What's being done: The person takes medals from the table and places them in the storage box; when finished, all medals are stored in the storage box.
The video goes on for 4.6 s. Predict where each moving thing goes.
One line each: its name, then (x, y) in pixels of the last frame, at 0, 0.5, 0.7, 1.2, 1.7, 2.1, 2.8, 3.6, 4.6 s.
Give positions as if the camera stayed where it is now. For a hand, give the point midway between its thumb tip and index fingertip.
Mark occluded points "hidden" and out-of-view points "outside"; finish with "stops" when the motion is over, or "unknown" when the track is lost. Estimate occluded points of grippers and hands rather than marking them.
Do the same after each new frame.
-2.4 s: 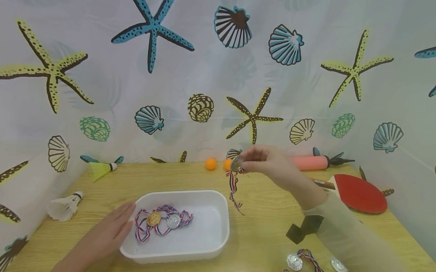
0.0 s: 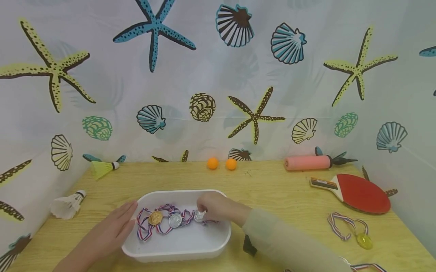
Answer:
silver medal with striped ribbon: (296, 263) (296, 263) (296, 263) (296, 263) (296, 263) (296, 263) (302, 262) (301, 261) (297, 196)
right hand: (194, 206) (194, 208) (194, 208) (199, 197) (242, 199) (266, 229) (278, 249) (279, 245) (282, 190)

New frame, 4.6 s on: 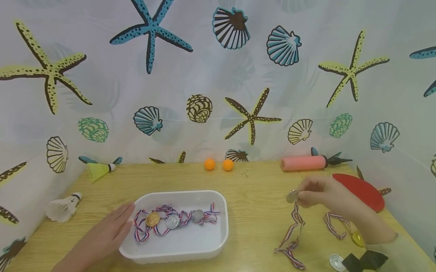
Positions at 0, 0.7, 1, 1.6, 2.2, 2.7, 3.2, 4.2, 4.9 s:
silver medal with striped ribbon: (293, 196) (283, 164) (274, 156) (256, 137) (228, 137) (209, 175) (202, 210) (204, 241) (206, 242)
right hand: (278, 190) (269, 162) (262, 154) (245, 136) (222, 135) (202, 168) (197, 199) (196, 224) (197, 224)

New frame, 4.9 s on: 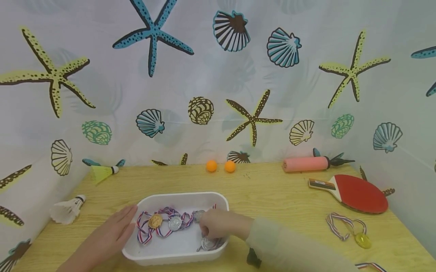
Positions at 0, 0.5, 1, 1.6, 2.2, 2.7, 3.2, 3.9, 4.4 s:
silver medal with striped ribbon: (341, 264) (341, 264) (341, 264) (341, 264) (341, 264) (341, 262) (341, 257) (335, 196) (311, 167)
right hand: (199, 225) (198, 218) (231, 189) (299, 206) (316, 248) (317, 250) (317, 239) (311, 187) (290, 163)

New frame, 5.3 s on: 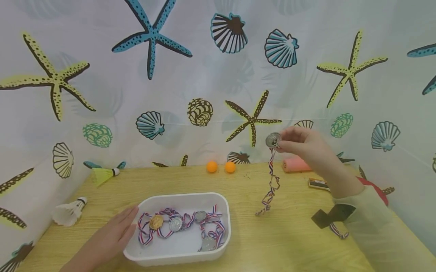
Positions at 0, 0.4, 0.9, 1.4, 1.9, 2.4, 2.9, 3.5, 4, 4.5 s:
silver medal with striped ribbon: (274, 141) (258, 132) (229, 119) (184, 150) (170, 198) (167, 219) (183, 239) (188, 244) stops
right hand: (260, 142) (246, 135) (221, 123) (183, 149) (170, 189) (167, 209) (179, 224) (183, 228) (183, 232) (187, 218)

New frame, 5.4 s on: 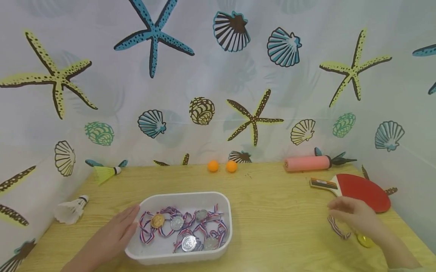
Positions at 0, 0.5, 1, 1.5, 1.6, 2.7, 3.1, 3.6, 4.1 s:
yellow-gold medal with striped ribbon: (365, 240) (365, 240) (366, 236) (361, 240) (354, 239) (327, 194) (314, 189) (302, 173) (282, 159)
right hand: (304, 201) (333, 221) (335, 226) (334, 228) (333, 229) (309, 189) (298, 184) (287, 168) (267, 154)

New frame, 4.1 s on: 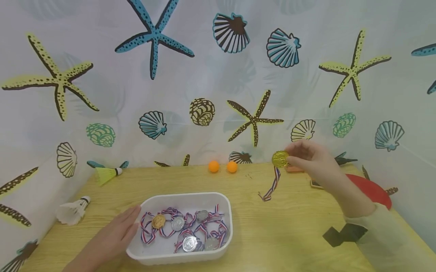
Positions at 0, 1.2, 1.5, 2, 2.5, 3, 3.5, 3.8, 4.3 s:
yellow-gold medal with striped ribbon: (281, 159) (173, 190) (160, 203) (159, 232) (160, 244) (161, 243) (161, 248) (167, 246) (165, 241)
right hand: (267, 154) (171, 179) (159, 190) (158, 218) (158, 227) (159, 226) (157, 230) (163, 228) (164, 228)

